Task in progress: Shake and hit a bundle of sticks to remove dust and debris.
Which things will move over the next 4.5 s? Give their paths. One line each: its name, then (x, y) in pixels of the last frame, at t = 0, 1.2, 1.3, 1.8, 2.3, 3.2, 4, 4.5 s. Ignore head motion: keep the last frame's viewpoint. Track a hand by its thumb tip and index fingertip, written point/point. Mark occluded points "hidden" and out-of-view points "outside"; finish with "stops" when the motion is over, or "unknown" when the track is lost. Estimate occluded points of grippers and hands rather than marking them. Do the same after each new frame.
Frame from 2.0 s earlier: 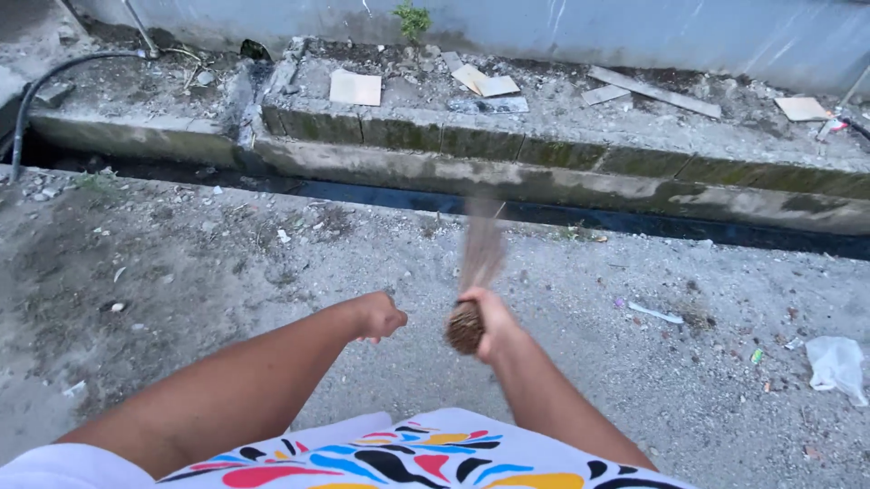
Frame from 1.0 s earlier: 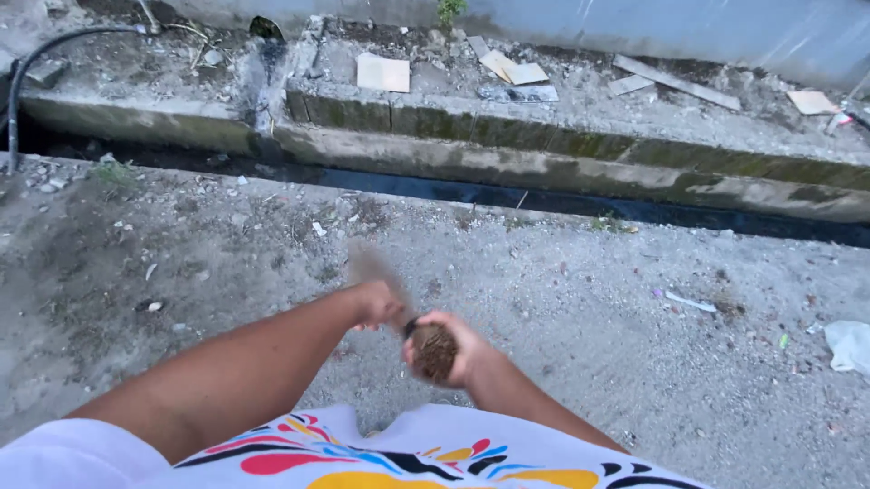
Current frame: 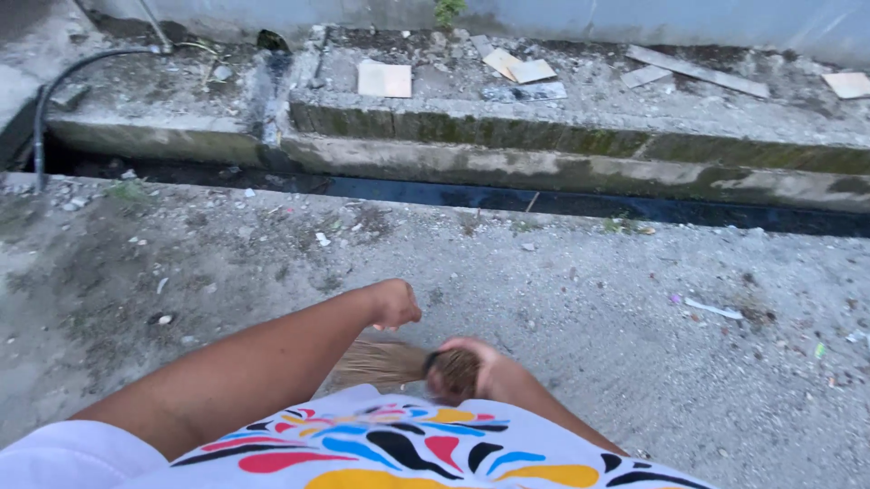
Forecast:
brown stick broom: (408, 365) (408, 284) (370, 278) (383, 316) (327, 285) (201, 244) (255, 220) (41, 301)
left hand: (417, 320)/(407, 323) (298, 299)/(287, 308) (307, 298)/(299, 305) (315, 285)/(303, 296) (326, 293)/(320, 292) (164, 268)/(163, 262) (64, 316)/(64, 332) (91, 301)/(95, 308)
right hand: (443, 344)/(439, 358) (379, 320)/(400, 306) (359, 299)/(363, 307) (388, 317)/(393, 326) (339, 298)/(336, 313) (194, 249)/(198, 260) (216, 237)/(227, 239) (42, 285)/(41, 306)

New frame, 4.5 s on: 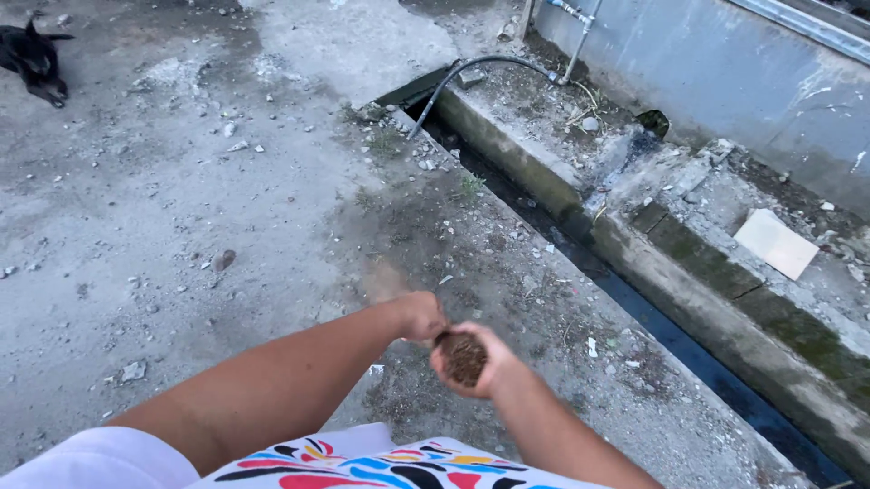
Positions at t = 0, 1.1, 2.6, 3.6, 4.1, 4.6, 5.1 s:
brown stick broom: (443, 340) (507, 364) (558, 346) (559, 287) (510, 322) (530, 265) (461, 258)
left hand: (438, 330)/(432, 333) (494, 342)/(491, 348) (487, 334)/(479, 341) (438, 288)/(418, 292) (485, 288)/(470, 292) (501, 260)/(490, 261) (460, 242)/(452, 243)
right hand: (453, 327)/(439, 343) (532, 355)/(519, 372) (576, 329)/(566, 325) (538, 296)/(533, 304) (540, 314)/(529, 322) (525, 260)/(516, 263) (489, 249)/(472, 252)

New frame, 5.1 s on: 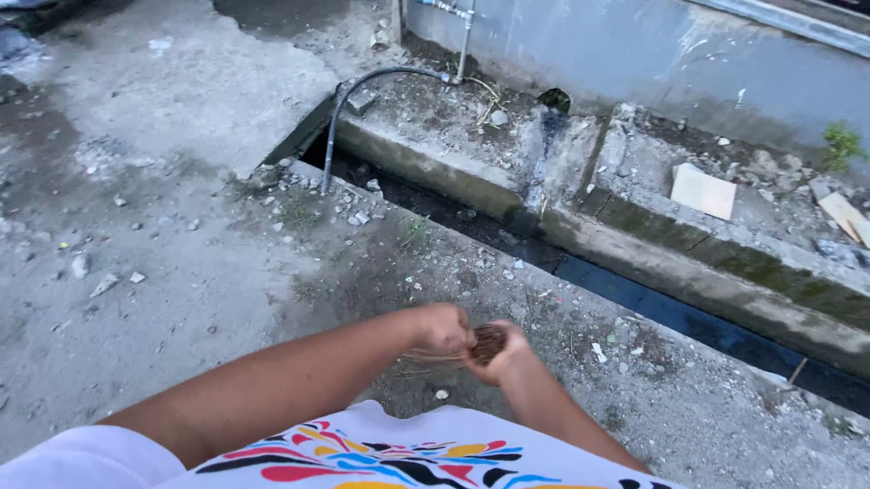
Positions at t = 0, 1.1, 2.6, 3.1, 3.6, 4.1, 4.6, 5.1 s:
brown stick broom: (473, 346) (462, 310) (422, 345) (553, 299) (497, 339) (460, 278) (504, 287) (445, 312)
left hand: (475, 342)/(461, 338) (465, 309)/(463, 303) (479, 335)/(473, 321) (534, 315)/(516, 307) (475, 327)/(460, 323) (427, 307)/(425, 309) (430, 291)/(423, 286) (433, 289)/(430, 288)
right hand: (500, 328)/(483, 335) (468, 301)/(449, 292) (451, 331)/(434, 321) (523, 305)/(502, 307) (513, 328)/(509, 339) (473, 277)/(468, 285) (482, 289)/(478, 298) (474, 294)/(471, 302)

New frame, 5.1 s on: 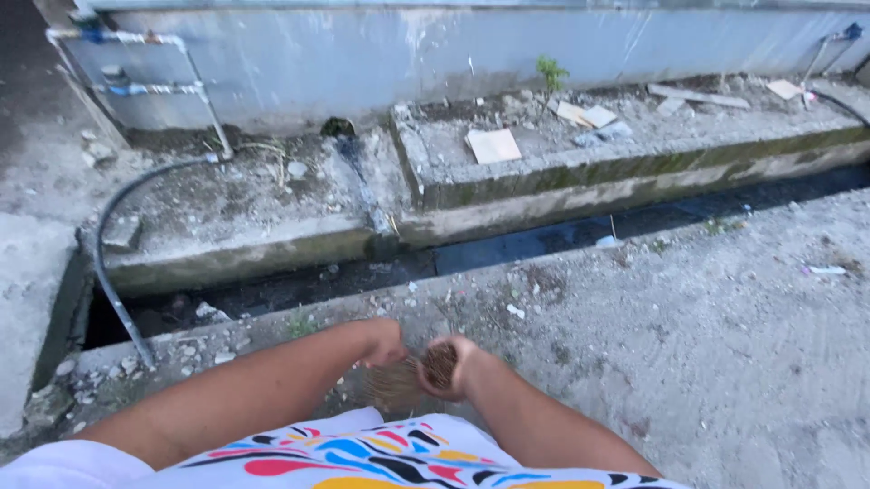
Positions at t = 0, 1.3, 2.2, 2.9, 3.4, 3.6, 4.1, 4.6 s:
brown stick broom: (419, 375) (575, 426) (542, 368) outside (653, 467) outside (588, 399) outside
left hand: (387, 361)/(382, 362) (492, 481)/(487, 471) (444, 439)/(432, 440) outside outside (554, 488)/(543, 480) (529, 449)/(517, 447) (543, 457)/(532, 455)
right hand: (431, 341)/(434, 349) (601, 442)/(586, 444) (572, 370)/(559, 374) (642, 456)/(634, 455) (666, 444)/(663, 449) (678, 480)/(669, 476) (623, 411)/(600, 415) (663, 437)/(651, 435)

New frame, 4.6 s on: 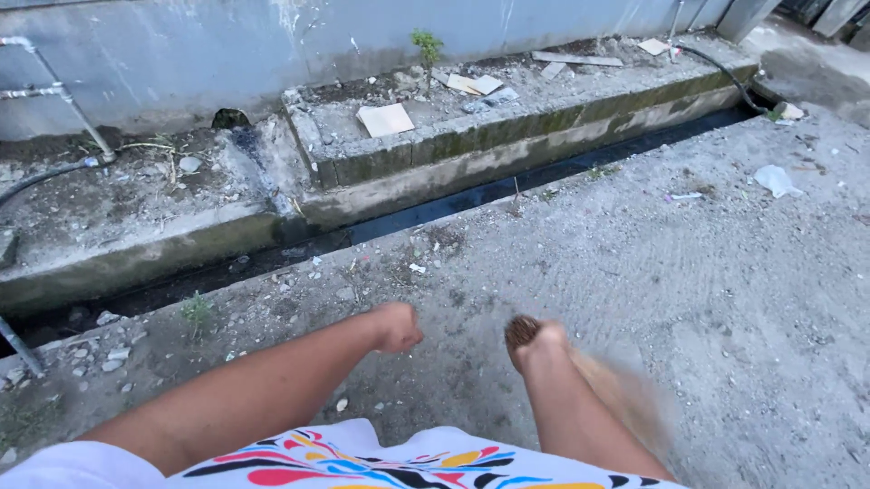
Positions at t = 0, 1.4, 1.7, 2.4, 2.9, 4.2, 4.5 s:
brown stick broom: (574, 364) (166, 433) (208, 421) (220, 396) (168, 285) outside outside
left hand: (410, 340)/(403, 342) (166, 397)/(153, 421) (155, 396)/(132, 444) (212, 362)/(198, 380) (153, 368)/(149, 378) outside outside
right hand: (508, 307)/(500, 308) (146, 411)/(140, 431) (216, 376)/(212, 393) (233, 354)/(229, 371) (158, 305)/(160, 316) outside outside

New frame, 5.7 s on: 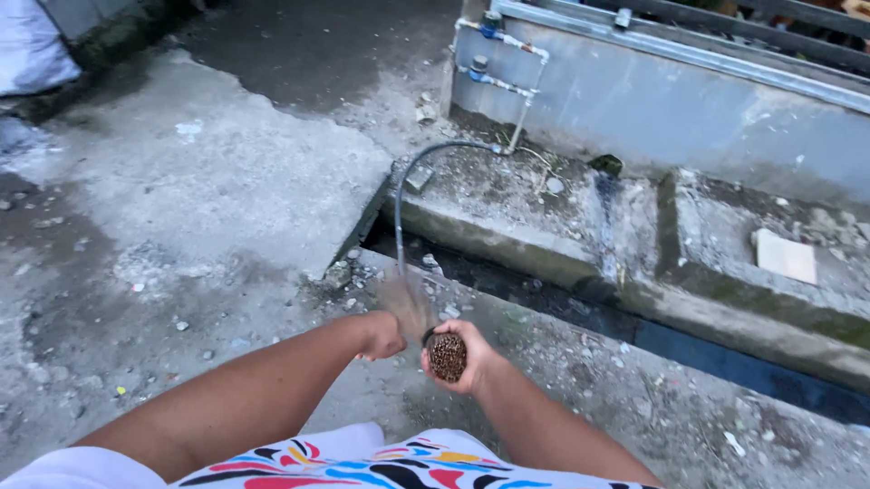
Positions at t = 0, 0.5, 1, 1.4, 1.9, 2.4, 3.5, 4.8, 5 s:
brown stick broom: (426, 333) (437, 328) (382, 363) (471, 315) (465, 378) (614, 332) (461, 287) (528, 286) (493, 308)
left hand: (395, 346)/(375, 356) (376, 334)/(354, 347) (384, 318)/(377, 319) (399, 327)/(391, 326) (449, 340)/(445, 337) (494, 350)/(488, 347) (378, 275)/(376, 279) (460, 266)/(439, 285) (493, 285)/(474, 304)
right hand: (438, 328)/(431, 341) (426, 324)/(425, 333) (397, 340)/(388, 360) (449, 328)/(453, 334) (479, 367)/(474, 379) (569, 349)/(605, 349) (456, 272)/(454, 279) (514, 283)/(510, 291) (494, 300)/(489, 311)

